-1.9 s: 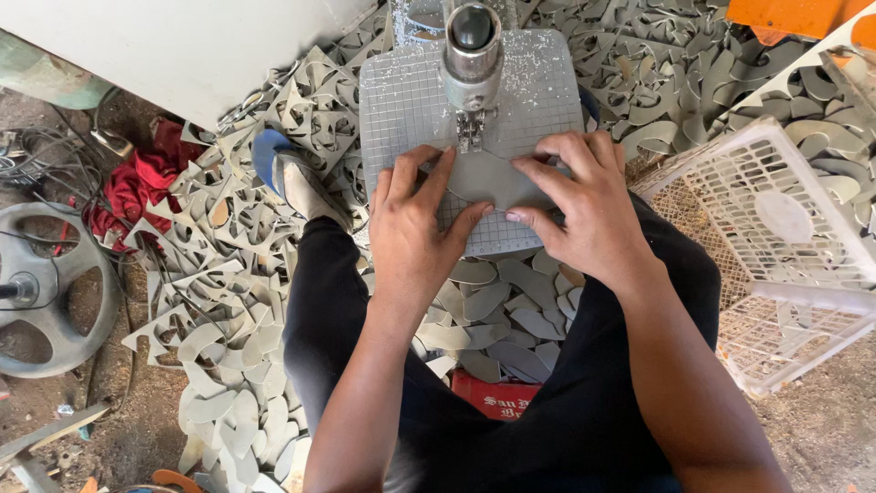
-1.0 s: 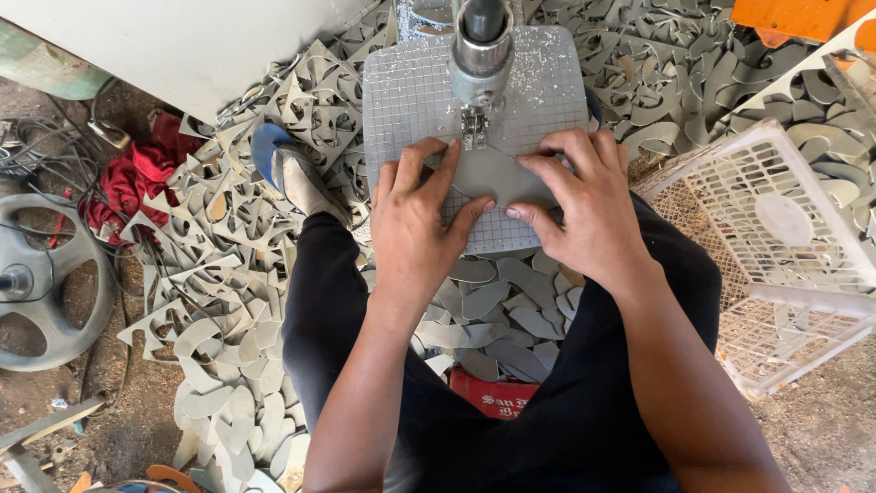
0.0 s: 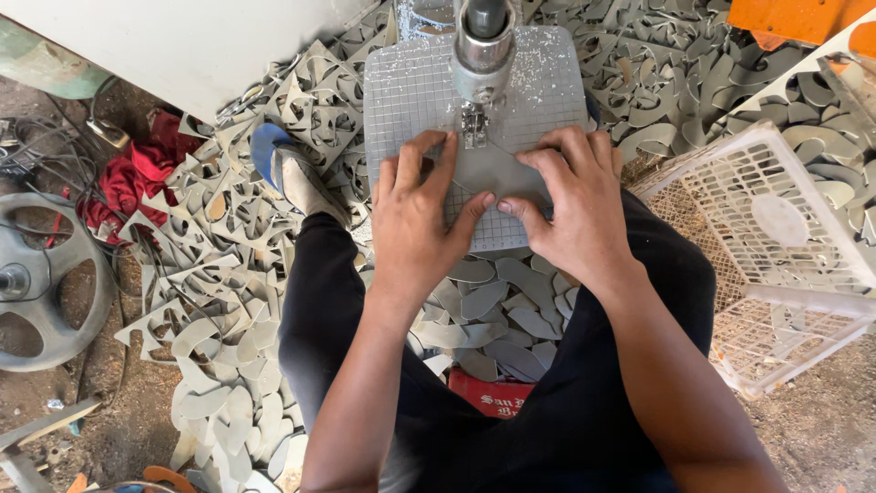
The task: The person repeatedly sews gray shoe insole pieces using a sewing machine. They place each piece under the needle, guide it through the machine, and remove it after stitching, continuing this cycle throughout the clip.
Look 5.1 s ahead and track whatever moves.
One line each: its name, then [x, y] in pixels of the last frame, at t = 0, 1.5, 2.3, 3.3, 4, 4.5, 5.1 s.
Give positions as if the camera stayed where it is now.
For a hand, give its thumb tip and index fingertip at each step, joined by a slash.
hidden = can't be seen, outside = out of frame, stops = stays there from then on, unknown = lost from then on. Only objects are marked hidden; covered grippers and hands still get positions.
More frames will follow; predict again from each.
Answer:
left hand: [492, 201]/[452, 138] [486, 186]/[454, 126] [478, 177]/[457, 115] [475, 165]/[434, 93] [484, 180]/[443, 122] [482, 174]/[446, 115] [477, 172]/[449, 109]
right hand: [505, 206]/[522, 163] [515, 210]/[539, 171] [504, 208]/[533, 176] [492, 199]/[531, 171] [500, 212]/[522, 170] [509, 216]/[528, 181] [501, 222]/[508, 170]

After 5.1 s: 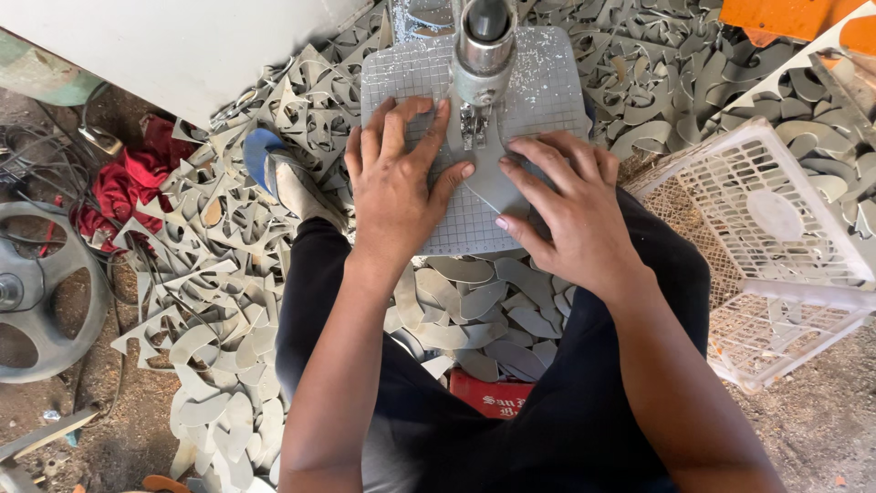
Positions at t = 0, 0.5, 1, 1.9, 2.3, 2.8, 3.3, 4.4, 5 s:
gray insole piece: [489, 160] [483, 161] [479, 156] [475, 153] [472, 147] [470, 140] [473, 131] [473, 125] [474, 121]
left hand: [475, 173]/[446, 110] [469, 165]/[447, 104] [466, 153]/[432, 116] [493, 207]/[446, 124] [489, 207]/[446, 122] [469, 201]/[444, 124] [448, 189]/[434, 128] [431, 162]/[420, 128] [432, 149]/[420, 118]
right hand: [500, 223]/[507, 171] [493, 235]/[501, 174] [475, 239]/[497, 178] [498, 203]/[507, 139] [519, 165]/[511, 119] [523, 169]/[516, 128] [523, 180]/[519, 138] [518, 195]/[517, 152] [516, 196]/[515, 152]

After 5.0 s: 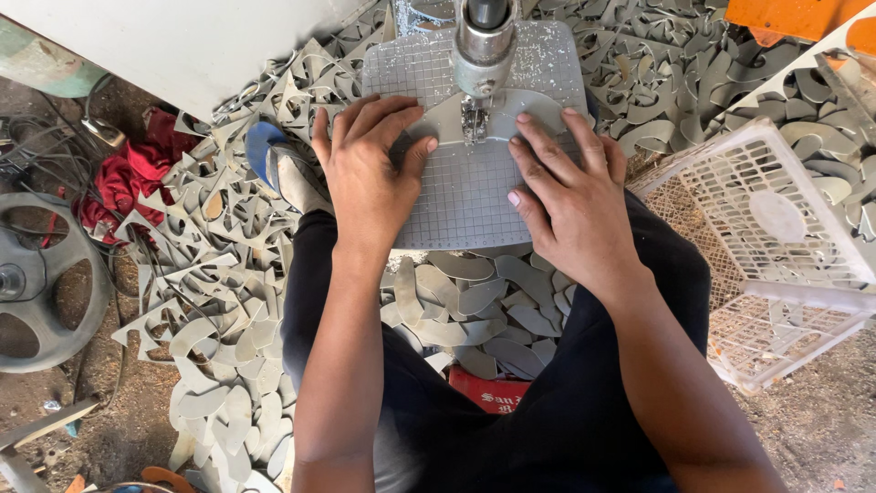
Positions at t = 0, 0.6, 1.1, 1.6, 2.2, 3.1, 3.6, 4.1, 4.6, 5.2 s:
gray insole piece: [476, 116] [486, 106] [407, 62] [408, 105] [331, 122] hidden hidden hidden hidden hidden
gray insole piece: hidden hidden hidden hidden hidden hidden hidden [531, 313] [500, 195] [496, 178]
left hand: [433, 144]/[421, 112] [419, 138]/[453, 100] [417, 140]/[399, 108] [406, 180]/[369, 160] [285, 183]/[283, 176] [497, 326]/[480, 306] [503, 315]/[477, 270] [503, 357]/[479, 298] [458, 215]/[441, 181] [463, 198]/[450, 159]
right hand: [517, 193]/[517, 149] [507, 192]/[514, 144] [540, 196]/[545, 185] [581, 172]/[590, 143] [562, 194]/[554, 169] [859, 222]/[850, 203] [590, 185]/[604, 158] [615, 223]/[613, 183] [545, 190]/[552, 164] [523, 217]/[527, 168]

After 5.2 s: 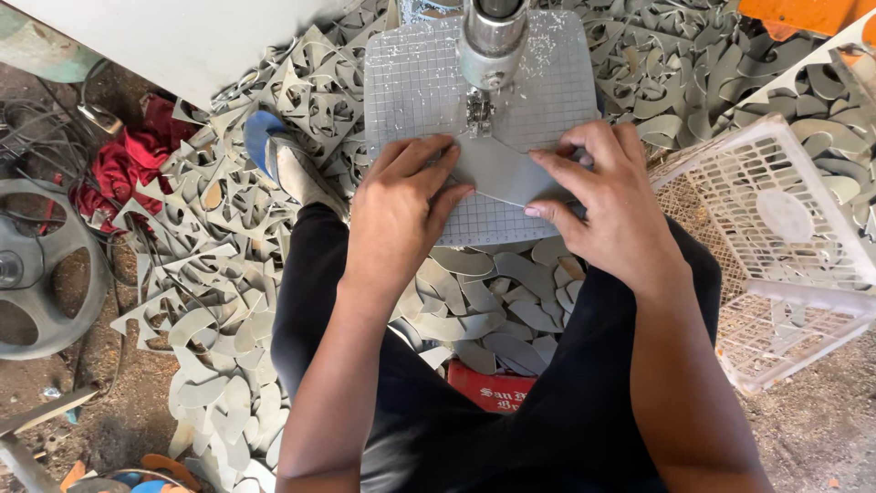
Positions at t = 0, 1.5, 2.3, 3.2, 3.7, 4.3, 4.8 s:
gray insole piece: [501, 173] [507, 166] [505, 162] [505, 162] [504, 158] stops
left hand: [468, 193]/[454, 153] [475, 187]/[457, 146] [513, 190]/[449, 129] [505, 182]/[448, 111] [498, 177]/[449, 100] [498, 172]/[453, 92] [490, 167]/[459, 84]
right hand: [528, 213]/[533, 163] [531, 205]/[543, 152] [520, 203]/[545, 153] [526, 205]/[559, 164] [518, 201]/[552, 165] [517, 198]/[554, 162] [509, 196]/[545, 169]

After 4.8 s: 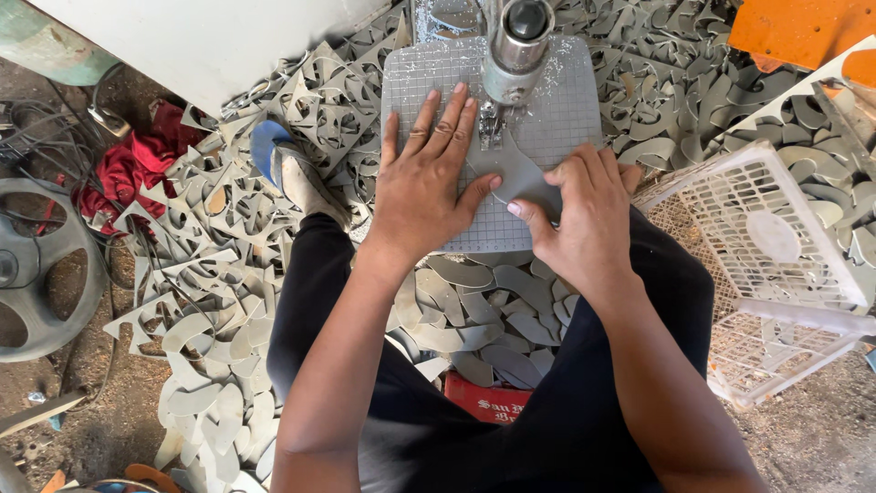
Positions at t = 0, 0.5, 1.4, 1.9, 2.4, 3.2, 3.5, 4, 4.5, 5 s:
gray insole piece: [511, 166] [510, 164] [506, 166] [504, 169] [498, 165] [486, 165] [487, 158] [484, 153] [483, 147] [485, 136]
left hand: [497, 179]/[469, 100] [489, 171]/[468, 94] [493, 182]/[471, 123] [488, 176]/[472, 116] [482, 167]/[477, 108] [479, 164]/[446, 113] [500, 211]/[456, 139] [492, 201]/[461, 126] [478, 192]/[457, 128] [461, 176]/[444, 135]
right hand: [513, 208]/[549, 183] [497, 201]/[542, 189] [513, 218]/[541, 191] [512, 235]/[526, 174] [491, 233]/[523, 158] [467, 232]/[514, 152] [495, 231]/[515, 151] [513, 192]/[516, 144] [519, 187]/[528, 133] [521, 192]/[528, 143]

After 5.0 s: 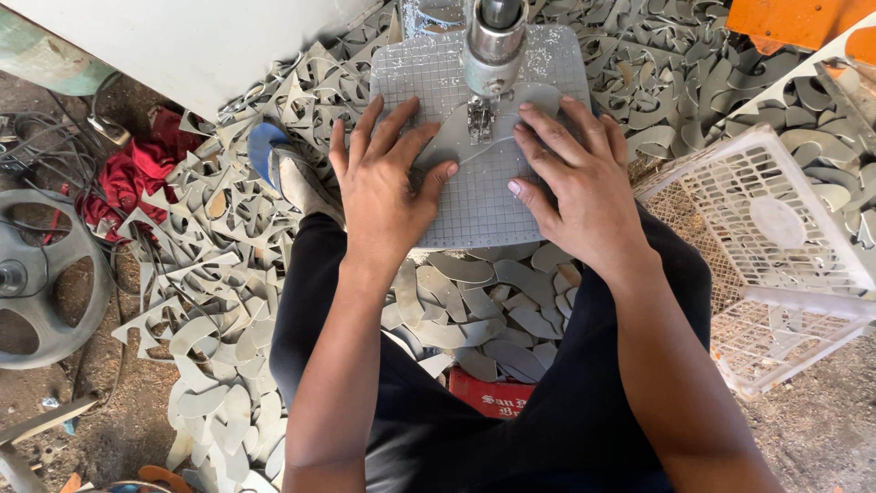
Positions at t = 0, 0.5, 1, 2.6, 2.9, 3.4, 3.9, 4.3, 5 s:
gray insole piece: [478, 130] [479, 122] [480, 118] [363, 112] [646, 210] [675, 232] [707, 255] stops
gray insole piece: hidden hidden hidden hidden hidden hidden hidden [555, 330] [495, 179]
left hand: [455, 172]/[436, 130] [450, 161]/[430, 127] [447, 150]/[430, 117] [332, 173]/[324, 175] [478, 259]/[480, 222] [499, 293]/[501, 288] [478, 275]/[483, 256] [538, 360]/[534, 310] [473, 207]/[450, 168]
right hand: [515, 186]/[521, 135] [516, 183]/[519, 138] [515, 187]/[518, 140] [594, 151]/[600, 114] [731, 221]/[720, 204] [619, 180]/[634, 146] [553, 180]/[563, 139] [584, 218]/[566, 204] [527, 207]/[534, 154]

